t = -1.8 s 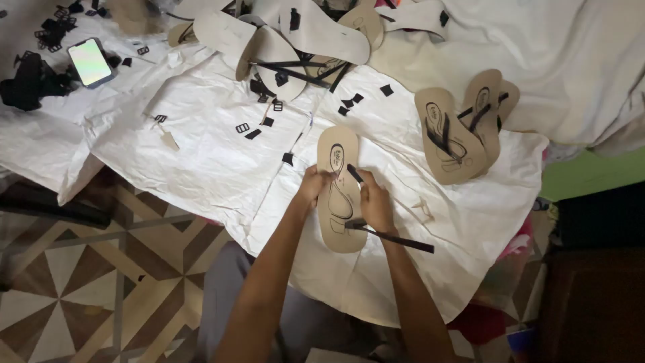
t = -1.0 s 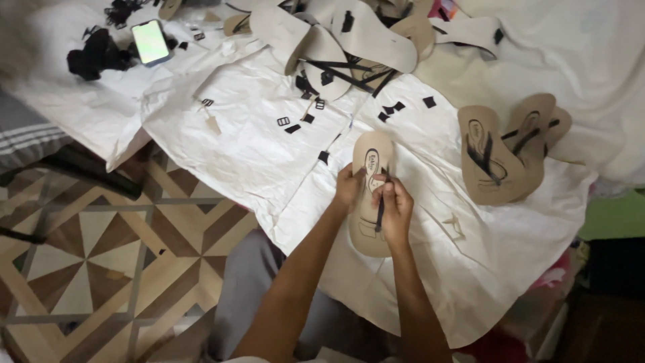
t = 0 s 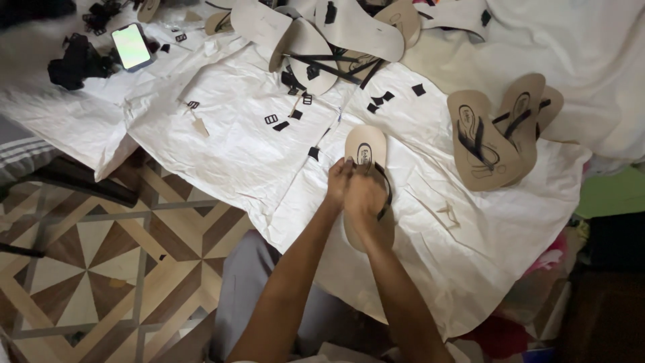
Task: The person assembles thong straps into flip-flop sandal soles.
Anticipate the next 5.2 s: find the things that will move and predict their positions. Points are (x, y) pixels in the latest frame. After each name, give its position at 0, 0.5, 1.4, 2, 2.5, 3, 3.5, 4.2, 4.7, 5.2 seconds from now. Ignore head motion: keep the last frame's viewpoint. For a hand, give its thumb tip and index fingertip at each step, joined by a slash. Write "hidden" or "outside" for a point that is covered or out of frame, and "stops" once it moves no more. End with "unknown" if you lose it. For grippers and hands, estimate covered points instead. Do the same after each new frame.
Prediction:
beige flip-flop with black strap: (367, 189) (367, 189) (366, 184) (457, 146) (456, 152) stops
beige flip-flop with black strap and white underside: (265, 28) (265, 28) (265, 28) (265, 28) (265, 28) (265, 28) (271, 32) (327, 53) (380, 174) (385, 176)
left hand: (350, 160)/(356, 164) (350, 160)/(357, 159) (345, 157)/(354, 157) (338, 153)/(357, 151) (340, 152)/(360, 151) (307, 80)/(309, 73) (294, 54)/(292, 50) (318, 70)/(303, 47) (375, 197)/(370, 193) (381, 206)/(379, 196)
right hand: (355, 174)/(360, 174) (354, 168)/(369, 157) (356, 180)/(356, 175) (451, 144)/(455, 142) (381, 162)/(396, 142) (380, 165)/(394, 148) (382, 168)/(395, 150) (376, 168)/(388, 150) (397, 181)/(390, 179) (397, 180)/(381, 186)

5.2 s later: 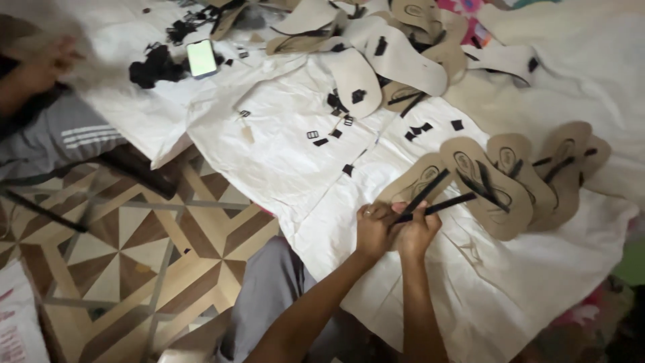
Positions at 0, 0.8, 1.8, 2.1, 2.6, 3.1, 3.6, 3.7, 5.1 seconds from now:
beige flip-flop with black strap and white underside: (411, 194) (415, 207) (387, 209) (389, 207) stops
left hand: (403, 224)/(403, 213) (386, 193)/(381, 179) (390, 184)/(392, 183) (385, 178)/(389, 180) (381, 175)/(386, 178) (381, 177)/(386, 177) (370, 176)/(377, 170) (370, 170)/(381, 173) (382, 182)/(384, 177)
right hand: (423, 201)/(407, 204) (448, 211)/(441, 199) (408, 200)/(406, 202) (404, 195)/(404, 200) (400, 191)/(405, 198) (400, 192)/(408, 185) (362, 191)/(363, 180) (365, 197)/(368, 193) (377, 209)/(382, 203)

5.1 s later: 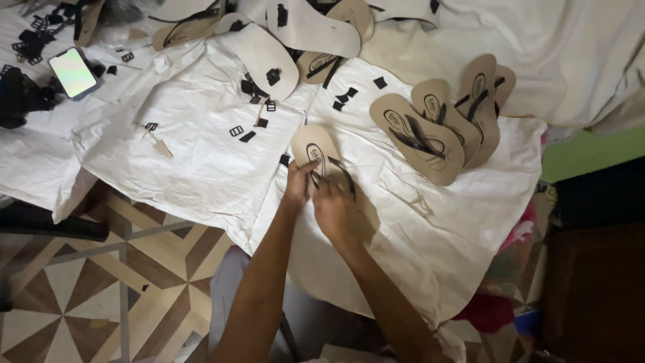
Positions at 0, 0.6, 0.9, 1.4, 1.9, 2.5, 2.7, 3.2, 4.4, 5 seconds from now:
beige flip-flop with black strap and white underside: (330, 183) (333, 180) (332, 176) (330, 179) (332, 178) (329, 180) (328, 178) (333, 178) (444, 106) (444, 106)
beige flip-flop with black strap and white underside: (264, 58) (264, 58) (264, 58) (264, 58) (264, 58) (264, 58) (264, 58) (264, 58) (264, 58) (256, 41)
left hand: (317, 161)/(318, 155) (318, 165)/(319, 156) (321, 163)/(321, 157) (321, 161)/(322, 156) (320, 160)/(323, 156) (314, 172)/(316, 163) (315, 171)/(317, 162) (304, 155)/(307, 142) (314, 147)/(322, 139) (318, 151)/(322, 141)
right hand: (318, 191)/(321, 184) (318, 186)/(318, 187) (315, 181)/(319, 169) (344, 206)/(351, 198) (350, 208)/(356, 202) (348, 177)/(347, 172) (348, 175)/(346, 172) (355, 188)/(361, 182) (301, 88)/(305, 79) (278, 63)/(277, 57)

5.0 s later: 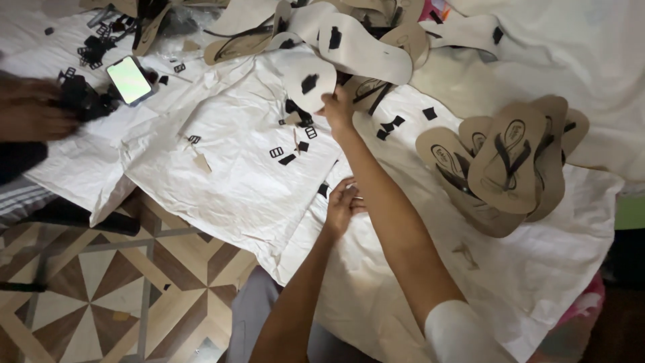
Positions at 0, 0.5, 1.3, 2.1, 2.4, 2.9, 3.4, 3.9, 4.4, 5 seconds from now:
beige flip-flop with black strap and white underside: (303, 77) (364, 162) (352, 212) (357, 216) (358, 214) (360, 211) (360, 208) (358, 208) (382, 193) (363, 220)
left hand: (353, 189)/(358, 178) (338, 183)/(354, 180) (363, 238)/(363, 228) (363, 236)/(362, 228) (364, 242)/(361, 229) (365, 245)/(362, 232) (364, 245)/(364, 235) (362, 240)/(363, 231) (336, 218)/(350, 211) (356, 229)/(356, 218)
right hand: (322, 95)/(321, 89) (374, 181)/(378, 171) (367, 241)/(367, 224) (370, 242)/(370, 229) (368, 245)/(370, 229) (367, 246)/(369, 229) (367, 246)/(369, 229) (366, 246)/(368, 230) (386, 246)/(376, 230) (376, 236)/(380, 228)

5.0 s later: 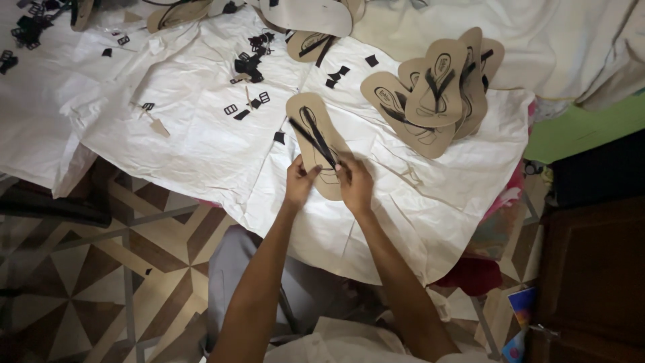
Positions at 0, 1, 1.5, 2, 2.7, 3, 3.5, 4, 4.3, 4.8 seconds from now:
beige flip-flop with black strap and white underside: (321, 145) (315, 153) (320, 164) (319, 160) (321, 165) (321, 168) stops
left hand: (320, 166)/(319, 156) (308, 150)/(307, 143) (311, 151)/(308, 145) (313, 150)/(310, 141) (316, 153)/(315, 149) (316, 154)/(316, 149) (317, 156)/(318, 154) (307, 148)/(314, 151) (303, 147)/(313, 149) (307, 151)/(314, 152)
right hand: (337, 166)/(340, 159) (334, 202)/(325, 187) (350, 206)/(346, 194) (350, 195)/(344, 193) (344, 163)/(343, 155) (339, 163)/(341, 160) (328, 163)/(326, 151) (313, 171)/(319, 169) (310, 174)/(315, 174) (301, 176)/(308, 177)

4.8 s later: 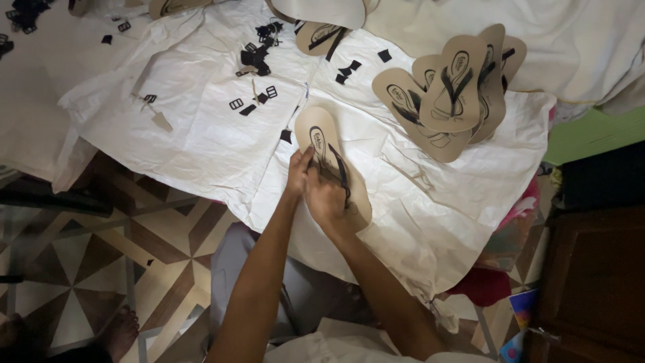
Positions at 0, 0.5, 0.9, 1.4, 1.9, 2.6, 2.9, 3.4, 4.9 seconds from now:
beige flip-flop with black strap and white underside: (330, 167) (327, 167) (330, 166) (329, 166) (330, 166) (327, 169) (337, 153) (427, 89) (416, 91)
left hand: (312, 148)/(319, 149) (305, 144)/(318, 144) (313, 148)/(318, 146) (311, 147)/(316, 144) (310, 153)/(314, 149) (306, 144)/(316, 144) (291, 144)/(307, 134) (291, 138)/(311, 126) (308, 148)/(318, 142)
right hand: (305, 175)/(312, 176) (306, 175)/(312, 179) (312, 170)/(313, 172) (309, 164)/(316, 162) (329, 185)/(334, 162) (334, 201)/(352, 179) (354, 183)/(362, 174) (427, 110)/(444, 97) (301, 35)/(315, 20)

